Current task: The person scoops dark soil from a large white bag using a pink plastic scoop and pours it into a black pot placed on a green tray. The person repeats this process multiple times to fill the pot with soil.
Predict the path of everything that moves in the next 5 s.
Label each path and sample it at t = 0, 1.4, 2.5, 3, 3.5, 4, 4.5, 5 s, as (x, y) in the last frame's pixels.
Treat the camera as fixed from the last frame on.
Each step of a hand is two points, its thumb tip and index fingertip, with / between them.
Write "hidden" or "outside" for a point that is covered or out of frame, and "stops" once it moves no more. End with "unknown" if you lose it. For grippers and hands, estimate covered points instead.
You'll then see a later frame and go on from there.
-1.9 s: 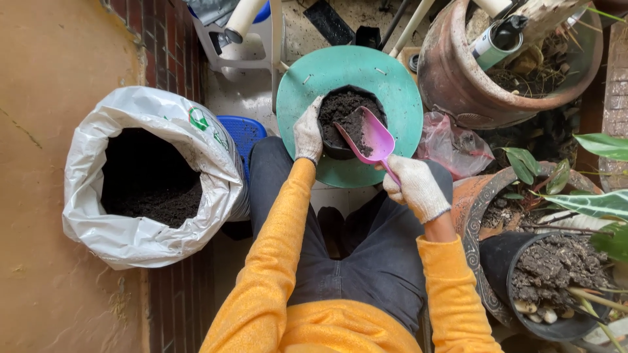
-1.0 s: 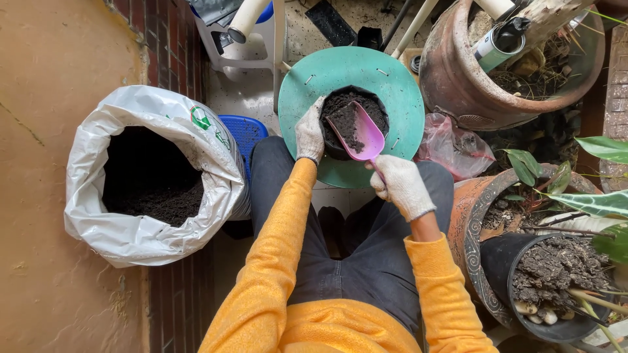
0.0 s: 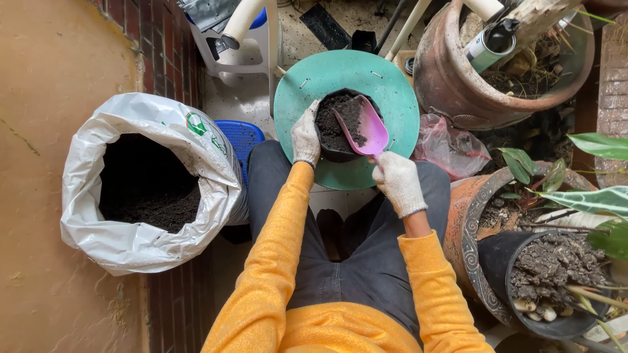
pink plastic scoop: (365, 131) (361, 128) (362, 128) (353, 123) (360, 126) stops
right hand: (377, 159)/(384, 166) (375, 153)/(380, 166) (377, 150)/(383, 162) stops

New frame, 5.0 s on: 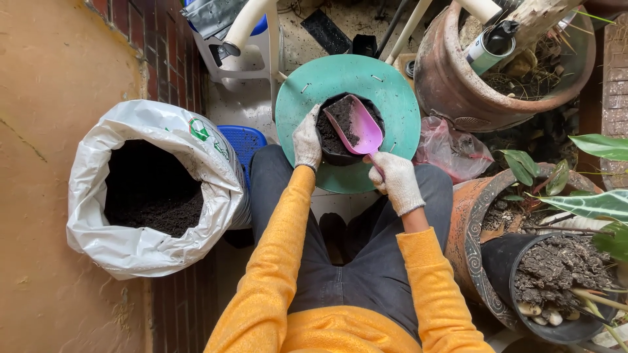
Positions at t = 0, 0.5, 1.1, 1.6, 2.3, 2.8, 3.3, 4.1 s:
pink plastic scoop: (357, 130) (376, 124) (366, 124) (366, 124) (366, 122) (371, 123) (374, 123) (368, 117)
right hand: (375, 151)/(379, 163) (435, 141)/(422, 139) (409, 122)/(399, 131) (408, 116)/(400, 123) (405, 114)/(395, 120) (413, 112)/(405, 118) (417, 113)/(407, 119) (409, 116)/(399, 122)

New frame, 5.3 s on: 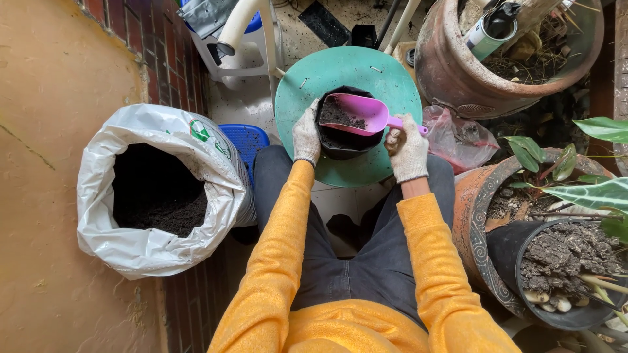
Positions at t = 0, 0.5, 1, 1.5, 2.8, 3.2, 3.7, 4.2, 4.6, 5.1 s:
left hand: (312, 109)/(320, 100) (311, 110)/(320, 101) (310, 109)/(318, 102) (310, 109)/(318, 101) (310, 111)/(318, 101) (312, 112)/(317, 102) (337, 93)/(339, 82) (323, 93)/(328, 86) (306, 93)/(321, 84) (311, 90)/(321, 89)
right hand: (406, 113)/(396, 118) (410, 115)/(400, 120) (412, 114)/(401, 119) (408, 114)/(396, 119) (409, 113)/(398, 119) (406, 114)/(394, 118) (416, 125)/(412, 125) (420, 124)/(419, 128) (416, 117)/(406, 120) (407, 116)/(396, 120)

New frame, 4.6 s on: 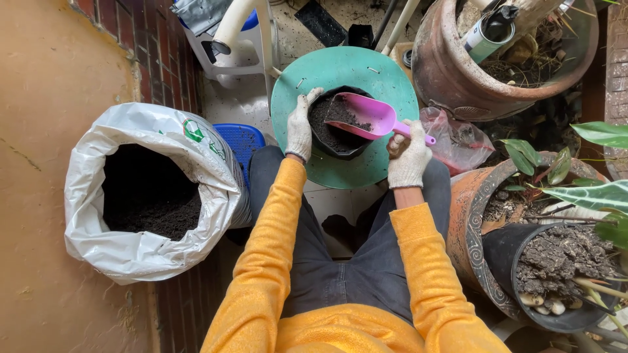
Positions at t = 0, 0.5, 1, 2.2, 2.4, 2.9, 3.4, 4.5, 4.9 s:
pink plastic scoop: (372, 118) (363, 116) (357, 118) (366, 114) (365, 113) (370, 117) (372, 118) (362, 115) (358, 117)
left hand: (304, 95)/(320, 86) (310, 92)/(319, 91) (315, 98)/(318, 94) (315, 97)/(318, 95) (315, 96)/(316, 94) (318, 94)/(325, 86) (337, 86)/(340, 82) (305, 90)/(315, 90) (310, 97)/(314, 98)
right hand: (415, 120)/(405, 123) (406, 120)/(395, 123) (399, 119)/(388, 124) (409, 119)/(395, 122) (407, 119)/(394, 121) (414, 125)/(402, 124) (414, 124)/(406, 127) (404, 118)/(397, 124) (401, 117)/(393, 123)

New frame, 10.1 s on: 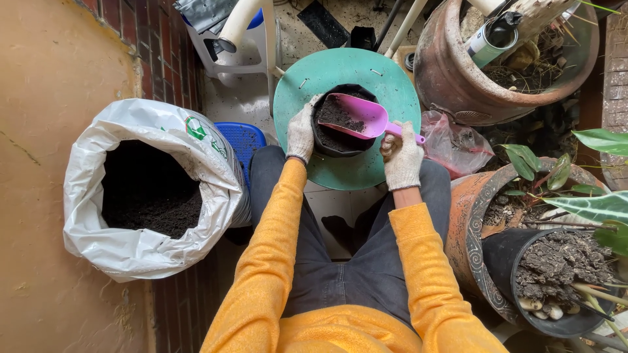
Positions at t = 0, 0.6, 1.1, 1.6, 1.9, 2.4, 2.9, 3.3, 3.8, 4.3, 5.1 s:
pink plastic scoop: (364, 118) (363, 120) (362, 123) (358, 126) (357, 125) (348, 131) (349, 128) (354, 125) (361, 121) stops
right hand: (408, 120)/(395, 126) (407, 122)/(392, 127) (416, 125)/(397, 126) (389, 138)/(389, 148) (371, 138)/(378, 160) (371, 157)/(376, 160) (365, 164)/(371, 164) (368, 160)/(373, 160) (376, 159)/(379, 158) (380, 163)/(380, 158) (379, 166)/(381, 161)

